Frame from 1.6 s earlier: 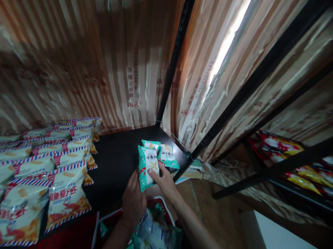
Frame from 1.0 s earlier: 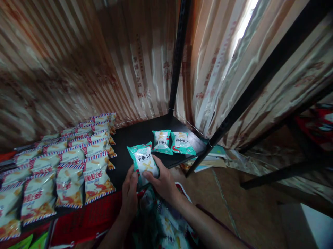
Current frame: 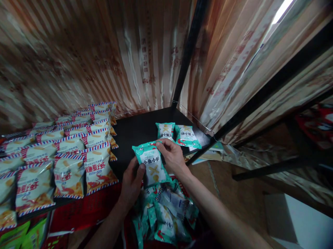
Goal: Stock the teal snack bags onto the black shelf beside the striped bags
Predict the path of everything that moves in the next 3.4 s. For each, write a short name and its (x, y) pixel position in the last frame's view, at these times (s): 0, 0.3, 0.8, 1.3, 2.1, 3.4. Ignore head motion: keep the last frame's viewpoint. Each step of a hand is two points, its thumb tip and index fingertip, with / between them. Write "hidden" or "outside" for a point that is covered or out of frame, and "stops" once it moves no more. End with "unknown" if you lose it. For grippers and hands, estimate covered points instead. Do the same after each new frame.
teal snack bag: (152, 165) (150, 166) (139, 161) (140, 158) (141, 155) (140, 151)
left hand: (143, 164)/(144, 156) (142, 157)/(145, 156) (131, 156)/(131, 152) (130, 162)/(130, 146) (136, 146)/(136, 148) (132, 145)/(135, 143)
right hand: (156, 143)/(155, 145) (155, 144)/(152, 145) (151, 151)/(148, 144) (151, 168)/(150, 160) (151, 165)/(154, 151) (152, 163)/(152, 165)

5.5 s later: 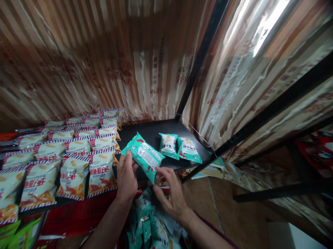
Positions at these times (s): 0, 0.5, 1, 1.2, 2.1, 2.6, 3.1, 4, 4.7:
teal snack bag: (144, 156) (146, 158) (147, 162) (146, 163) (148, 151) (147, 153) (144, 152) (150, 159) (155, 154)
left hand: (132, 149)/(134, 157) (133, 151)/(135, 159) (138, 148)/(137, 157) (133, 148)/(135, 157) (145, 153)/(141, 150) (142, 151)/(139, 148) (141, 153)/(135, 148) (140, 156)/(140, 149) (146, 162)/(146, 154)
right hand: (157, 185)/(156, 170) (156, 175)/(156, 177) (155, 180)/(152, 174) (155, 180)/(153, 175) (156, 170)/(155, 171) (157, 165)/(158, 167) (160, 165)/(166, 154) (154, 186)/(158, 154) (159, 168)/(155, 155)

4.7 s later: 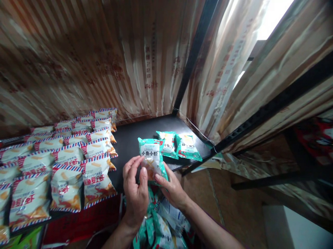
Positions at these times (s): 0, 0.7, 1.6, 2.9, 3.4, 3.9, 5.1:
teal snack bag: (152, 158) (146, 169) (143, 171) (144, 158) (130, 125) (127, 119) (124, 119)
left hand: (143, 169)/(143, 159) (138, 157)/(139, 156) (138, 158)/(136, 156) (139, 166)/(134, 156) (128, 132)/(123, 125) (124, 126)/(122, 121) (123, 129)/(124, 125)
right hand: (157, 175)/(153, 160) (154, 182)/(148, 168) (152, 180)/(148, 169) (148, 169)/(153, 155) (134, 133)/(137, 126) (130, 126)/(132, 120) (130, 126)/(130, 120)

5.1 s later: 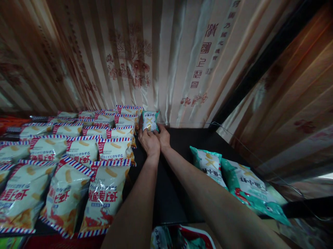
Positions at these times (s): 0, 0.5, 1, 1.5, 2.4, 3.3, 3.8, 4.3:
teal snack bag: (210, 167) (210, 167) (210, 167) (210, 167) (210, 167) (191, 188) (193, 183) (194, 194)
left hand: (148, 133)/(148, 128) (147, 132)/(148, 128) (148, 132)/(149, 128) (153, 137)/(154, 132) outside outside/(187, 207) (191, 202)/(188, 191) (190, 195)/(182, 195)
right hand: (155, 131)/(156, 124) (155, 130)/(157, 124) (155, 130)/(157, 126) (157, 136)/(160, 128) outside (200, 235)/(192, 212) (242, 231)/(236, 192) (233, 208)/(213, 190)

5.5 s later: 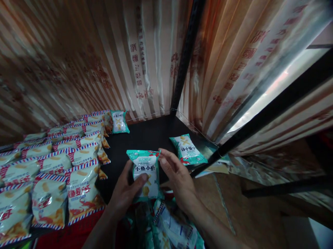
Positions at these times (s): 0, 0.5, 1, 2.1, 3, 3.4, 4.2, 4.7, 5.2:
teal snack bag: (145, 174) (148, 181) (145, 182) (144, 182) (140, 174) (132, 165) stops
left hand: (145, 172)/(139, 160) (149, 183)/(143, 165) (142, 174)/(143, 168) (138, 173)/(142, 169) (130, 165)/(133, 162) (126, 161)/(123, 167) (129, 173)/(125, 166) (129, 173)/(124, 166) (128, 170)/(124, 166)
right hand: (161, 158)/(159, 151) (157, 157)/(158, 161) (151, 156)/(153, 158) (151, 154)/(152, 154) (146, 161)/(144, 160) (143, 171)/(145, 165) (142, 176)/(147, 172) (143, 170)/(144, 170) (146, 169)/(150, 174)

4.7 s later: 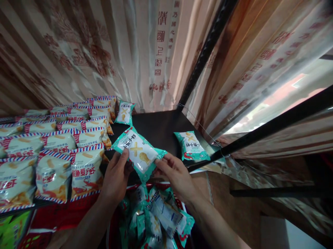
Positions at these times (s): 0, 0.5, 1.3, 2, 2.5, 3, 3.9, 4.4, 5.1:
teal snack bag: (139, 152) (140, 152) (143, 145) (134, 153) (130, 153) (133, 154) (131, 156) (132, 155) (148, 157)
left hand: (138, 160)/(134, 153) (137, 157)/(133, 153) (131, 150)/(125, 141) unknown
right hand: (154, 159)/(152, 159) (156, 158)/(157, 164) (161, 160)/(157, 144) (142, 183)/(130, 173) (140, 172)/(141, 178) (135, 178)/(145, 183) (149, 165)/(146, 166) (152, 162)/(150, 162) (171, 147)/(166, 143)

